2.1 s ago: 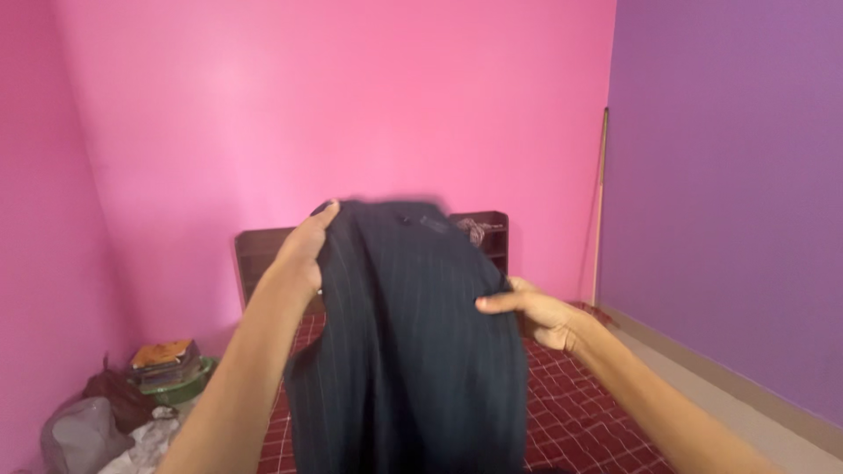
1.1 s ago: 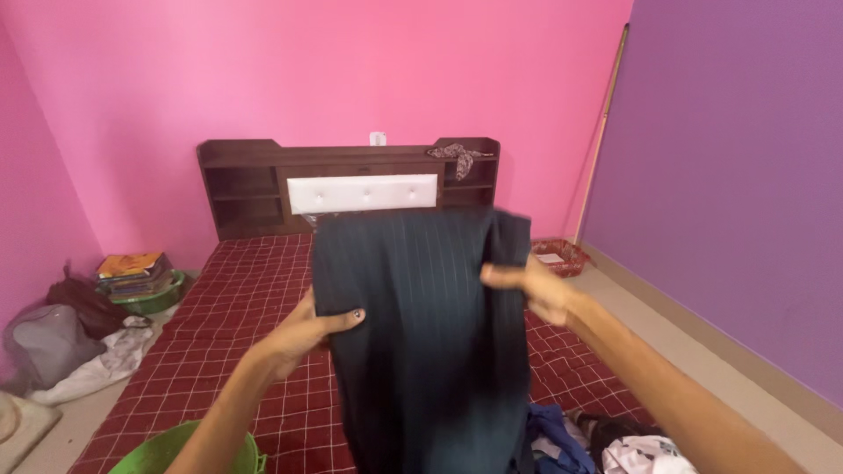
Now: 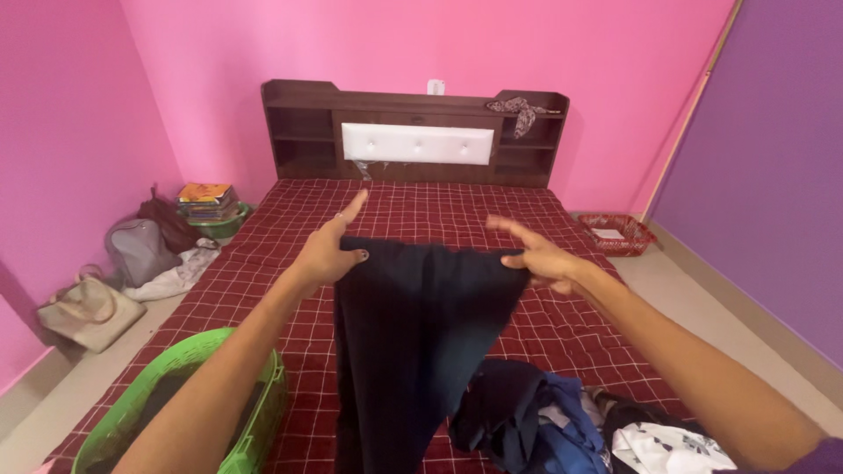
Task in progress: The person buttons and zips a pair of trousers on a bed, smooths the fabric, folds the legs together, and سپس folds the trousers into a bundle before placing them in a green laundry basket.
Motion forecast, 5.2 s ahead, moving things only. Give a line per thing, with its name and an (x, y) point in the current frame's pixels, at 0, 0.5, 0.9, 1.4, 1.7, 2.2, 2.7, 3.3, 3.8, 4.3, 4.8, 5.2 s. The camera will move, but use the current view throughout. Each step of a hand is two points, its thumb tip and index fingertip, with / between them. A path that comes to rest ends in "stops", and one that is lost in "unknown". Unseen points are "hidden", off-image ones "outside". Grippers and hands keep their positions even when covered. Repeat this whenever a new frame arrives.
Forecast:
navy pinstriped trousers: (415, 342) (421, 353) (416, 356) (411, 370) (387, 379) (364, 359) (388, 349) (404, 367) (408, 400) (406, 402) (408, 415) (405, 406)
left hand: (365, 254)/(360, 194) (345, 248)/(325, 177) (370, 269)/(365, 235) (352, 290)/(342, 269) (337, 284)/(327, 268) (318, 289)/(316, 280) (337, 302)/(340, 303) (396, 403)/(393, 386) outside/(389, 471) (380, 465)/(366, 464) outside outside
right hand: (503, 256)/(492, 219) (490, 247)/(482, 217) (489, 276)/(469, 247) (482, 288)/(484, 278) (467, 281)/(469, 273) (448, 292)/(447, 283) (453, 291)/(448, 290) (445, 373)/(439, 367) (442, 462)/(444, 454) (443, 467)/(450, 461) outside (432, 467)/outside

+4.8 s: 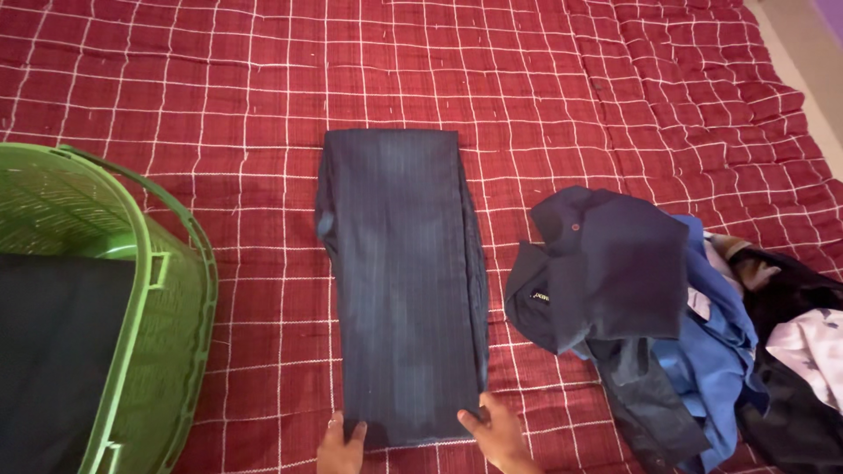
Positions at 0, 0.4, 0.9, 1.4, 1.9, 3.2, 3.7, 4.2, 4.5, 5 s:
navy pinstriped trousers: (403, 287) (401, 282) (395, 178) (406, 273) (409, 278) (392, 276) (394, 250) (388, 233) (391, 226) (385, 235)
left hand: (362, 420)/(338, 407) (371, 401)/(356, 401) (333, 98)/(324, 83) (387, 380)/(365, 365) (397, 404)/(373, 390) (360, 333)/(357, 335) (365, 277)/(336, 258) (399, 270)/(368, 228) (401, 270)/(371, 229) (402, 302)/(370, 247)
right hand: (460, 413)/(476, 404) (453, 388)/(464, 387) (513, 64)/(514, 40) (486, 370)/(495, 349) (475, 386)/(499, 370) (492, 329)/(479, 338) (446, 258)/(463, 247) (405, 275)/(416, 232) (406, 269)/(419, 228) (411, 315)/(421, 250)

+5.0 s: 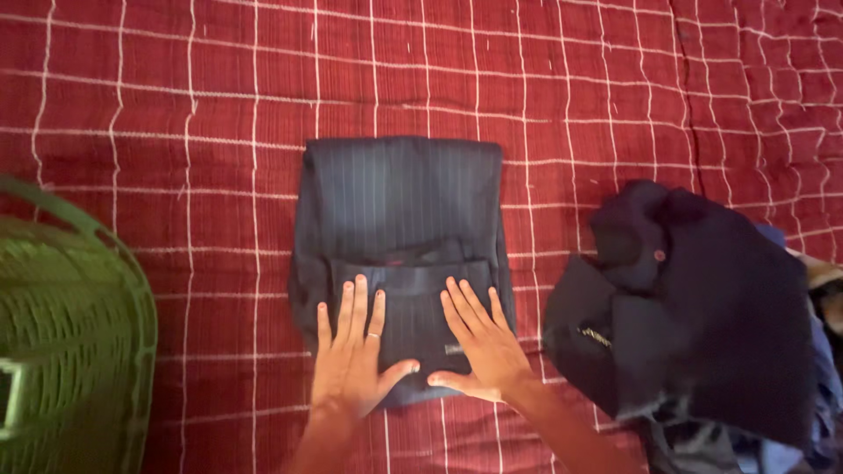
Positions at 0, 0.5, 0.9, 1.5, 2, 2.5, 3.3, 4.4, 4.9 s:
navy pinstriped trousers: (400, 267) (407, 276) (415, 350) (414, 294) (406, 302) (419, 302) (399, 301) (400, 287) (395, 347)
left hand: (418, 365)/(379, 288) (346, 401)/(372, 334) (354, 435)/(367, 398) (335, 280)/(304, 286) (292, 333)/(280, 333) (292, 325)/(297, 322) (286, 331)/(267, 326) (390, 288)/(341, 241) (354, 373)/(304, 332)
right hand: (428, 382)/(446, 292) (499, 399)/(459, 326) (545, 416)/(516, 368) (503, 263)/(502, 255) (493, 273)/(498, 263) (506, 270)/(501, 265) (486, 275)/(517, 251) (441, 275)/(482, 233) (460, 351)/(494, 314)

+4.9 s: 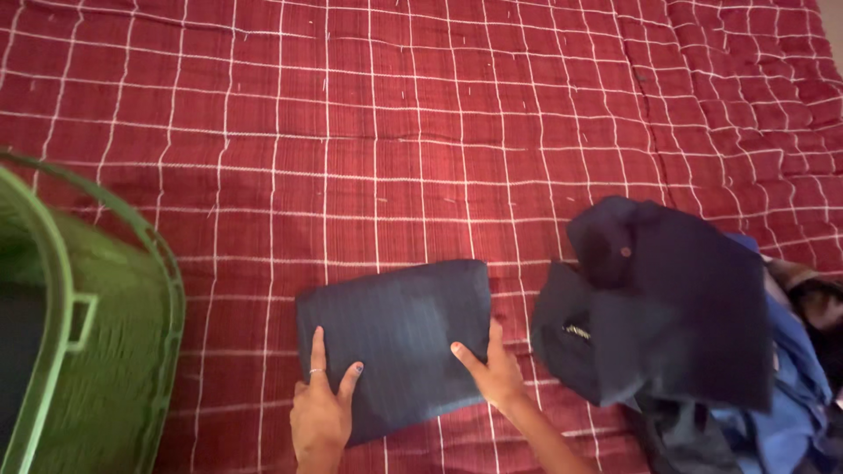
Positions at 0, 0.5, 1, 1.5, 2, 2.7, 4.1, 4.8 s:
navy pinstriped trousers: (395, 345) outside outside outside outside outside outside outside
left hand: (358, 367)/(314, 331) outside outside outside outside outside/(342, 463) outside outside
right hand: (455, 347)/(486, 316) outside/(510, 452) outside outside outside outside/(468, 437) outside outside

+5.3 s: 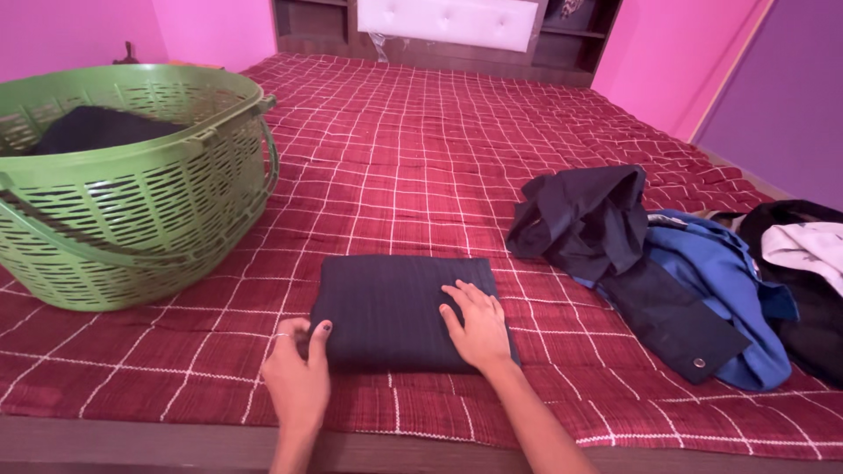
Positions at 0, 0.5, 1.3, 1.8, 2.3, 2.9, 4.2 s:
navy pinstriped trousers: (411, 313) (410, 317) (393, 317) (417, 264) (406, 325) (417, 323) (416, 297)
left hand: (324, 328)/(307, 328) (400, 299)/(373, 262) (449, 374)/(459, 302) (437, 222)/(418, 203) (329, 327)/(315, 346) (353, 326)/(311, 299) (346, 268)/(319, 245)
right hand: (445, 310)/(448, 289) (438, 310)/(445, 282) (466, 315)/(486, 291) (523, 296)/(504, 294) (532, 303)/(501, 301) (495, 355)/(493, 336) (460, 266)/(474, 228)

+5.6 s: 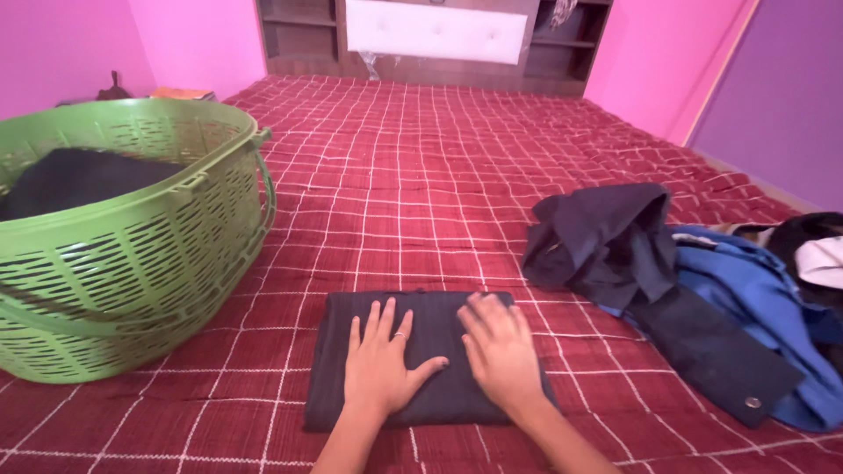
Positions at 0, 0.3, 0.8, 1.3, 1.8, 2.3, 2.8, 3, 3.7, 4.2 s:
left hand: (442, 362)/(406, 313) (423, 422)/(415, 360) (356, 404)/(380, 349) (360, 406)/(382, 349) (391, 393)/(337, 347) (361, 342)/(301, 311) (357, 335)/(337, 357) (367, 337)/(339, 336) (329, 323)/(325, 313) (350, 335)/(322, 323)
right hand: (465, 346)/(465, 314) (457, 425)/(451, 361) (507, 415)/(469, 345) (503, 413)/(473, 341) (502, 362)/(517, 326) (497, 335)/(507, 333) (504, 336)/(497, 349) (517, 338)/(518, 337) (550, 315)/(538, 308) (518, 328)/(520, 341)

